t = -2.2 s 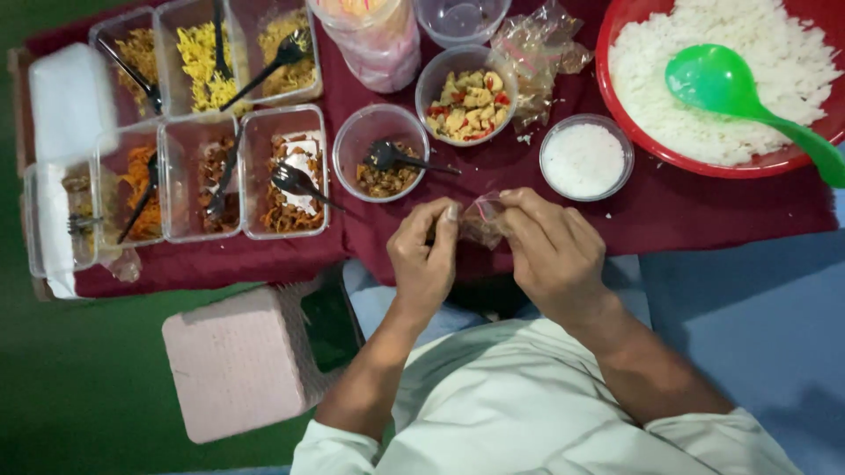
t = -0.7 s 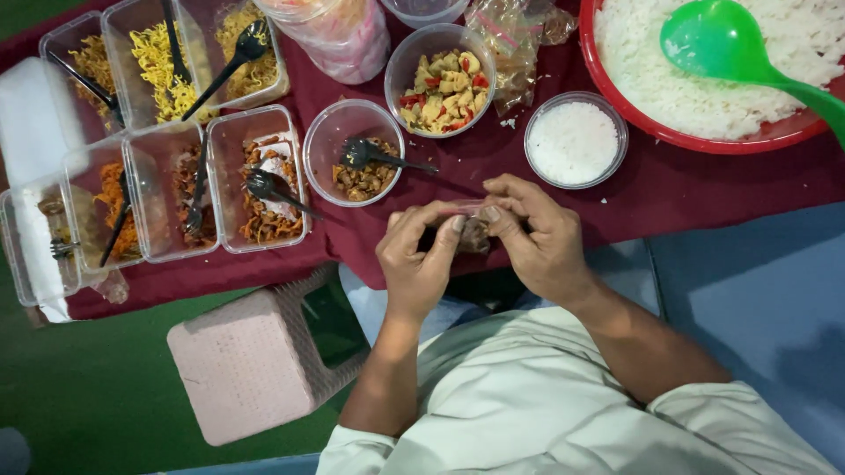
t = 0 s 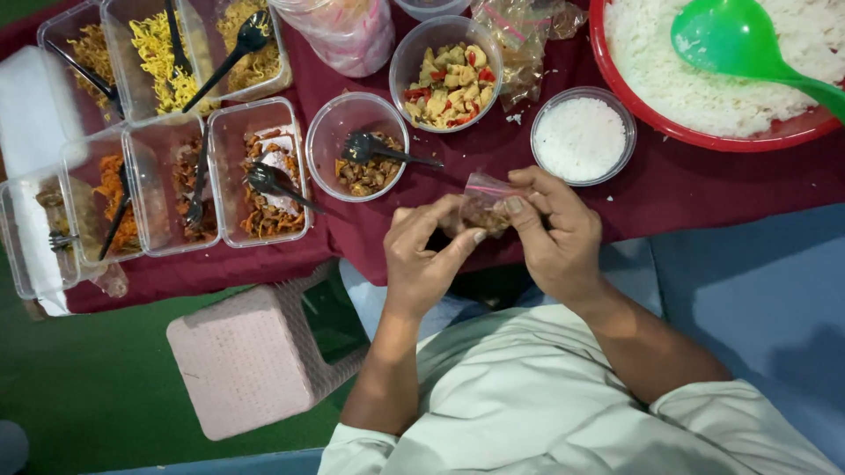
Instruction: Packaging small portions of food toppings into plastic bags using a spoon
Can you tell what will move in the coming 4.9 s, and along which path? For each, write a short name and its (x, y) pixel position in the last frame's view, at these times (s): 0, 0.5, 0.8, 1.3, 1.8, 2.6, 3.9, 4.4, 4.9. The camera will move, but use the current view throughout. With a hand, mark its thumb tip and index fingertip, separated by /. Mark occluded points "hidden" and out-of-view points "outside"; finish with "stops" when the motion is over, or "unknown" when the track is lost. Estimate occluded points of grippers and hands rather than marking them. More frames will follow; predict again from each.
small zip plastic bag: (488, 206) (505, 207) (499, 206) (487, 189) (499, 184) stops
left hand: (487, 230)/(465, 200) (472, 221)/(464, 200) (474, 220)/(469, 205) (476, 221)/(474, 207) (485, 216)/(479, 195) (476, 216)/(480, 204) (467, 202)/(461, 207) stops
right hand: (514, 198)/(514, 177) (516, 191)/(518, 167) (509, 197)/(509, 169) (490, 213)/(503, 182) (493, 224)/(511, 187) (489, 215)/(508, 183) unknown

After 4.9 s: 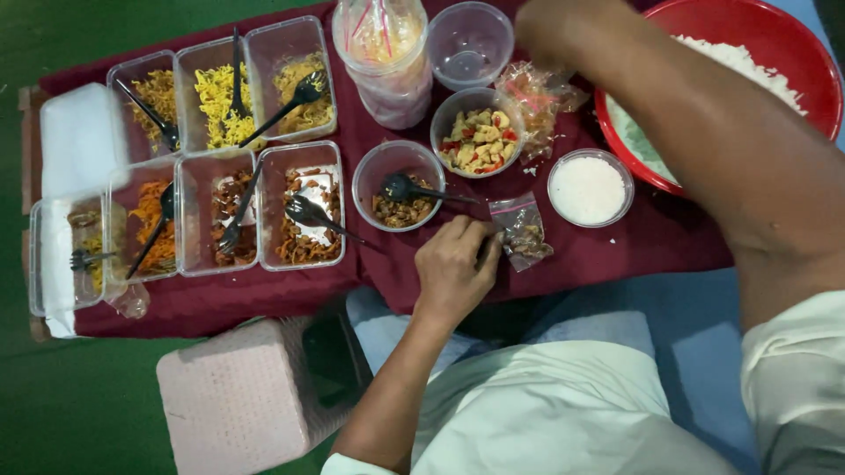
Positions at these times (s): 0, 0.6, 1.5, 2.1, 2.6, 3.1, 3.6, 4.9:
small zip plastic bag: hidden hidden (488, 247) (486, 234) (482, 242) (486, 245) (492, 266) (488, 261)
left hand: (498, 237)/(492, 236) (495, 234)/(489, 236) (473, 231)/(488, 235) (484, 233)/(489, 234) (481, 239)/(485, 236) (479, 238)/(483, 237) (493, 253)/(483, 261) (492, 253)/(483, 256)

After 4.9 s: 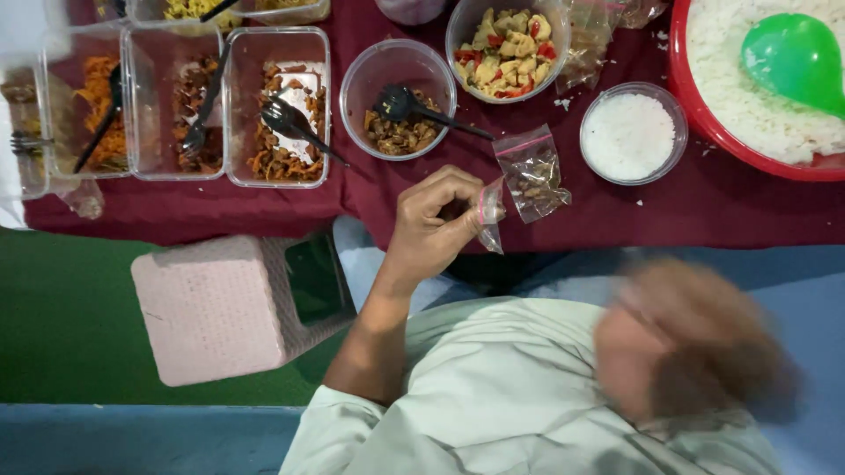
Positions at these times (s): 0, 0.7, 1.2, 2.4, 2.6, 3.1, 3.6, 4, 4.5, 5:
small zip plastic bag: (490, 216) (480, 213) (480, 222) (478, 218) (477, 219) (488, 221) (493, 225) (489, 232) (460, 225) (448, 220)
left hand: (497, 207)/(486, 209) (486, 204)/(473, 197) (485, 214)/(477, 213) (472, 197)/(478, 197) (470, 194)/(476, 196) (485, 203)/(484, 207) (511, 249)/(503, 177) (510, 241)/(495, 171) (498, 232)/(474, 224) (487, 226)/(464, 219)
right hand: (630, 324)/(601, 302) (569, 281)/(571, 266) (518, 248)/(526, 233) (507, 202)/(509, 205) (493, 220)/(498, 212) (507, 210)/(514, 206) (508, 223)/(495, 214) (496, 224)/(484, 227) (466, 230)/(466, 219) (432, 241)/(444, 229)

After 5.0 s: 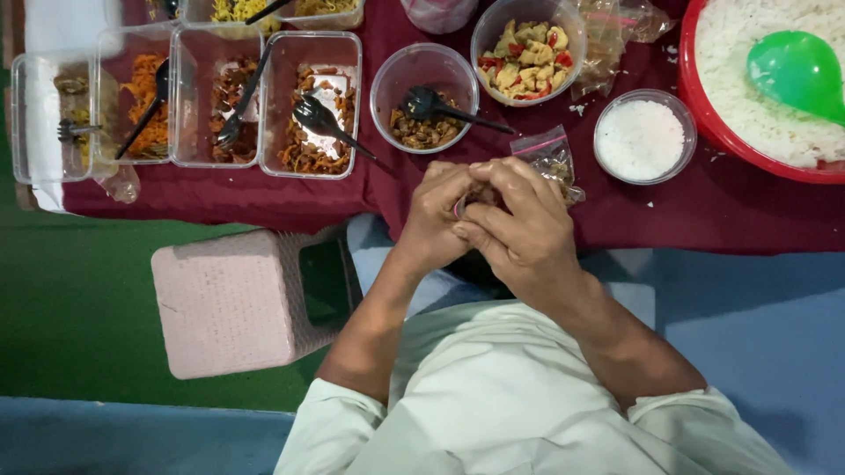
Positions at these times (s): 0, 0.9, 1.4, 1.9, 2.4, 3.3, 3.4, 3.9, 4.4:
small zip plastic bag: (469, 205) (462, 199) (461, 200) (460, 200) (459, 201) (462, 206) (460, 204) (466, 195) (453, 186)
black plastic spork: (330, 125) (330, 125) (330, 125) (305, 118) (315, 98) (319, 136) (318, 129) (323, 114) (353, 102)
left hand: (506, 211)/(484, 206) (499, 202)/(481, 198) (487, 198)/(474, 200) (495, 197)/(478, 196) (495, 200)/(463, 207) (494, 199)/(476, 204) (496, 199)/(477, 207) (501, 202)/(474, 212) (498, 191)/(466, 203)
right hand: (454, 223)/(465, 213) (475, 222)/(489, 190) (368, 149)/(373, 137) (337, 141)/(346, 148) (368, 83)/(363, 91) (343, 116)/(350, 122) (337, 109)/(348, 117) (339, 95)/(341, 92) (391, 81)/(390, 83)

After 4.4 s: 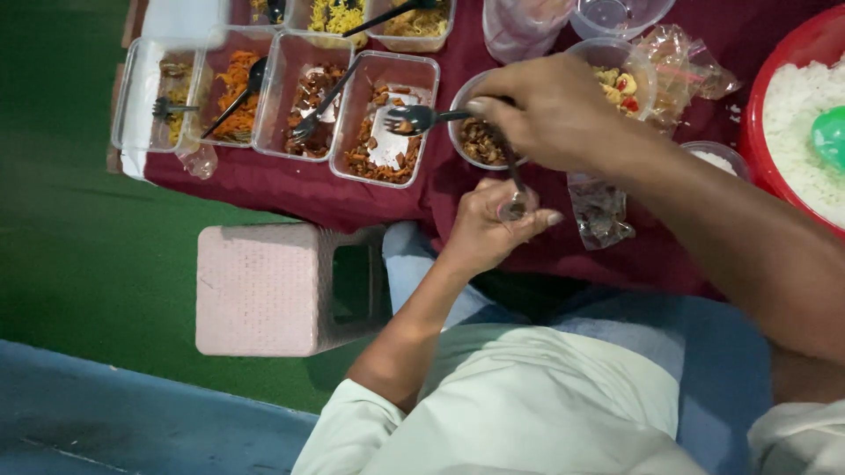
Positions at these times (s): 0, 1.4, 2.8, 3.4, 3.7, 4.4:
black plastic spork: (436, 117) (595, 208) (565, 212) (565, 214) (594, 194) (398, 77)
left hand: (556, 217)/(523, 223) (553, 218)/(542, 207) (540, 220)/(542, 200) (542, 218)/(539, 211) (553, 212)/(528, 223) (542, 210)/(528, 218)
right hand: (475, 103)/(471, 106) (653, 214)/(643, 198) (598, 217)/(613, 219) (603, 223)/(619, 227) (630, 229)/(648, 211) (428, 72)/(435, 76)

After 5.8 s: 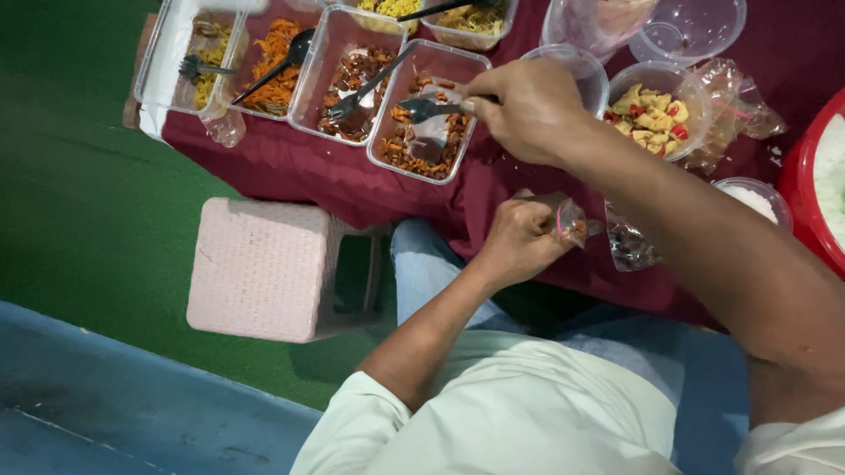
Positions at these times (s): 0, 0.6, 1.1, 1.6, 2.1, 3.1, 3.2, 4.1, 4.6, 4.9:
small zip plastic bag: (570, 223) (571, 230) (562, 228) (558, 227) (559, 222) (555, 218) (556, 219) (552, 224) stops
black plastic spork: (442, 108) (572, 143) (645, 227) (649, 237) (626, 230) (611, 229) (603, 236) (616, 235) (613, 229) (614, 226)
left hand: (581, 228)/(542, 238) (597, 231)/(572, 238) (585, 228)/(567, 236) (570, 237)/(573, 229) (583, 237)/(578, 215) stops
right hand: (463, 103)/(460, 95) (623, 151)/(613, 137) (708, 245)/(696, 221) (708, 258)/(696, 232) (696, 253)/(673, 231) (643, 254)/(644, 244) (632, 269)/(629, 255) (631, 265)/(639, 227) (638, 249)/(636, 225) (646, 243)/(639, 224)

